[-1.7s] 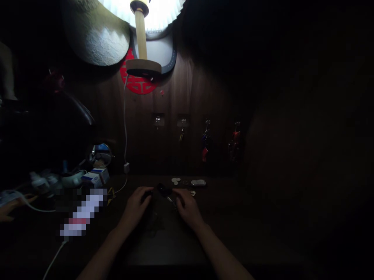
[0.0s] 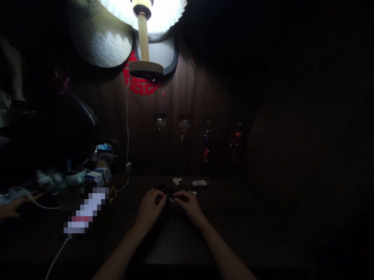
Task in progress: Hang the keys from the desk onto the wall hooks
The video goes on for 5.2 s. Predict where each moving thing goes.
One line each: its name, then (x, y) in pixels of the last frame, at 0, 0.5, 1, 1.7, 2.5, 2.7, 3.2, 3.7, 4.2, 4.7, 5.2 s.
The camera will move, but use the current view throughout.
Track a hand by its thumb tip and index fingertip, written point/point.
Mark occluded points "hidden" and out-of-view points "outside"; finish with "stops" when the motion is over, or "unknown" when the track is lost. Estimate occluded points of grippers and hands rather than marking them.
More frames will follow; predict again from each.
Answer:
key with black cord: (170, 199) (190, 194) (211, 189) (216, 194) (220, 184) (223, 176) (235, 151) (233, 146) (211, 148) (203, 147) (183, 141)
left hand: (165, 196)/(166, 200) (140, 199)/(143, 201) (130, 205)/(133, 205) stops
right hand: (173, 199)/(173, 198) (191, 189)/(191, 187) (213, 179)/(212, 177) (212, 178)/(212, 172) (220, 175)/(224, 171) (225, 167)/(228, 164) (236, 142)/(240, 141) (234, 136)/(238, 135) (214, 135)/(216, 137) (201, 136)/(205, 135) (182, 132)/(185, 130)

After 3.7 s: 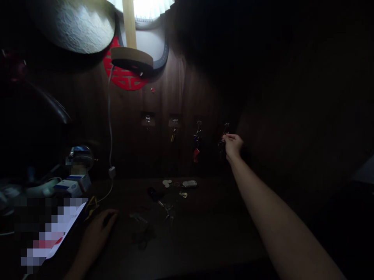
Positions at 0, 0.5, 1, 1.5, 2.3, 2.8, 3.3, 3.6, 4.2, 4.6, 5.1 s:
key with black cord: (222, 145) (202, 148) (194, 148) (173, 142) (147, 142) stops
key with red cord: (138, 217) (138, 217) (138, 217) (138, 217) (138, 217) (138, 217) (138, 217) (138, 217) (143, 217) (151, 208) (166, 205)
left hand: (115, 214)/(118, 214) (115, 214)/(118, 214) (115, 214)/(118, 213) (115, 214)/(117, 213) (114, 212)/(117, 212) (114, 214)/(117, 214) (116, 216)/(118, 215) (119, 215)/(122, 211) (142, 210)/(142, 208) (149, 192)/(149, 193) (164, 201)/(167, 201)
right hand: (223, 136)/(226, 136) (205, 135)/(207, 137) (192, 137)/(196, 136) (172, 132)/(176, 130) (147, 137)/(150, 136) (162, 175)/(160, 172) (198, 195)/(193, 195) (198, 196)/(194, 196) (197, 196)/(193, 197) (193, 195)/(190, 196) (165, 205)/(164, 199)

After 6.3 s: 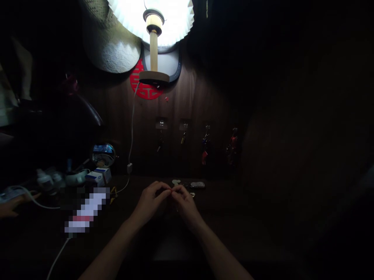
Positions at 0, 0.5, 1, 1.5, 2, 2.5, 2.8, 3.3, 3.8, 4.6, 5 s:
key with red cord: (171, 194) (170, 195) (183, 192) (208, 176) (238, 158) (234, 144) stops
left hand: (170, 191)/(172, 192) (168, 189)/(170, 191) (150, 192)/(153, 192) (144, 197)/(146, 200) (143, 198)/(144, 199) (143, 197)/(145, 198) (143, 197)/(145, 197) (143, 195)/(145, 198) (142, 198)/(144, 200) (143, 199)/(145, 201) (147, 195)/(151, 191)
right hand: (172, 192)/(172, 193) (169, 199)/(171, 198) (185, 188)/(187, 189) (209, 174)/(212, 174) (239, 151)/(242, 153) (236, 138)/(237, 139) (232, 142)/(233, 143) (229, 156)/(230, 155) (200, 184)/(198, 182) (190, 194)/(186, 194) (190, 193)/(186, 193)

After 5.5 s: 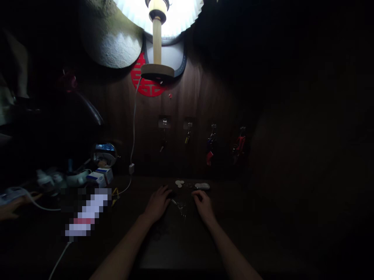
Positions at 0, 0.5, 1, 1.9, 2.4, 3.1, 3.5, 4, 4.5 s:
key with large black fob: (169, 194) (157, 199) (141, 200) (143, 199) (136, 195) (154, 151) (164, 140) stops
left hand: (169, 200)/(172, 191) (149, 202)/(156, 193) (133, 202)/(136, 192) (135, 206)/(141, 200) (138, 191)/(137, 195) (157, 142)/(156, 141) (166, 131)/(165, 130) (167, 135)/(165, 132) (166, 153)/(163, 148)

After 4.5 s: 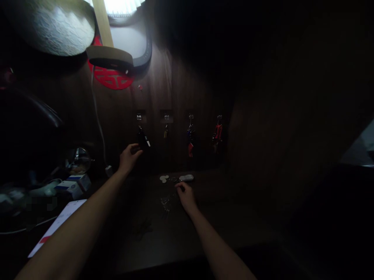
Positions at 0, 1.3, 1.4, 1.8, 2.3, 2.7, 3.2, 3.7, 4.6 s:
key with yellow cord: (92, 202) (92, 202) (92, 202) (94, 201) (137, 197) (141, 194) (167, 187) (170, 194) (206, 174)
left hand: (142, 151)/(140, 145) (123, 215)/(128, 210) (117, 215)/(121, 210) (106, 213)/(103, 207) (134, 208)/(138, 197) (142, 195)/(142, 196) (165, 184)/(167, 185) (160, 187)/(164, 186) (121, 205)/(125, 205)
right hand: (178, 188)/(175, 188) (181, 186)/(179, 187) (181, 186)/(179, 186) (179, 186)/(177, 187) (178, 187)/(176, 187) (181, 186)/(178, 186) (171, 191)/(168, 184) (172, 189)/(169, 190) (205, 172)/(204, 169)

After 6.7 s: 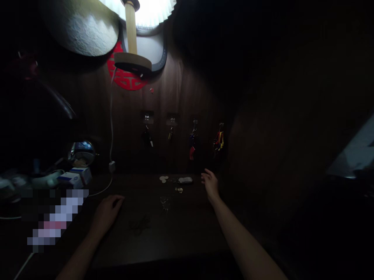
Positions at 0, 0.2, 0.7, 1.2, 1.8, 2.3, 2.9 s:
bunch of dark keys: (140, 225) (140, 225) (140, 225) (141, 215) (133, 202) (141, 204) (143, 207)
bunch of silver keys: (165, 204) (165, 204) (165, 204) (165, 204) (165, 204) (157, 201) (148, 205)
left hand: (122, 199)/(125, 200) (122, 200)/(125, 200) (135, 207)/(137, 207) (138, 220)/(141, 211) (131, 195)/(135, 191) (139, 203)/(142, 198) (145, 210)/(146, 204)
right hand: (204, 175)/(204, 170) (196, 180)/(195, 177) (187, 189)/(182, 186) (180, 194)/(177, 189) (182, 191)/(178, 191) (159, 194)/(156, 194) (149, 201)/(147, 201)

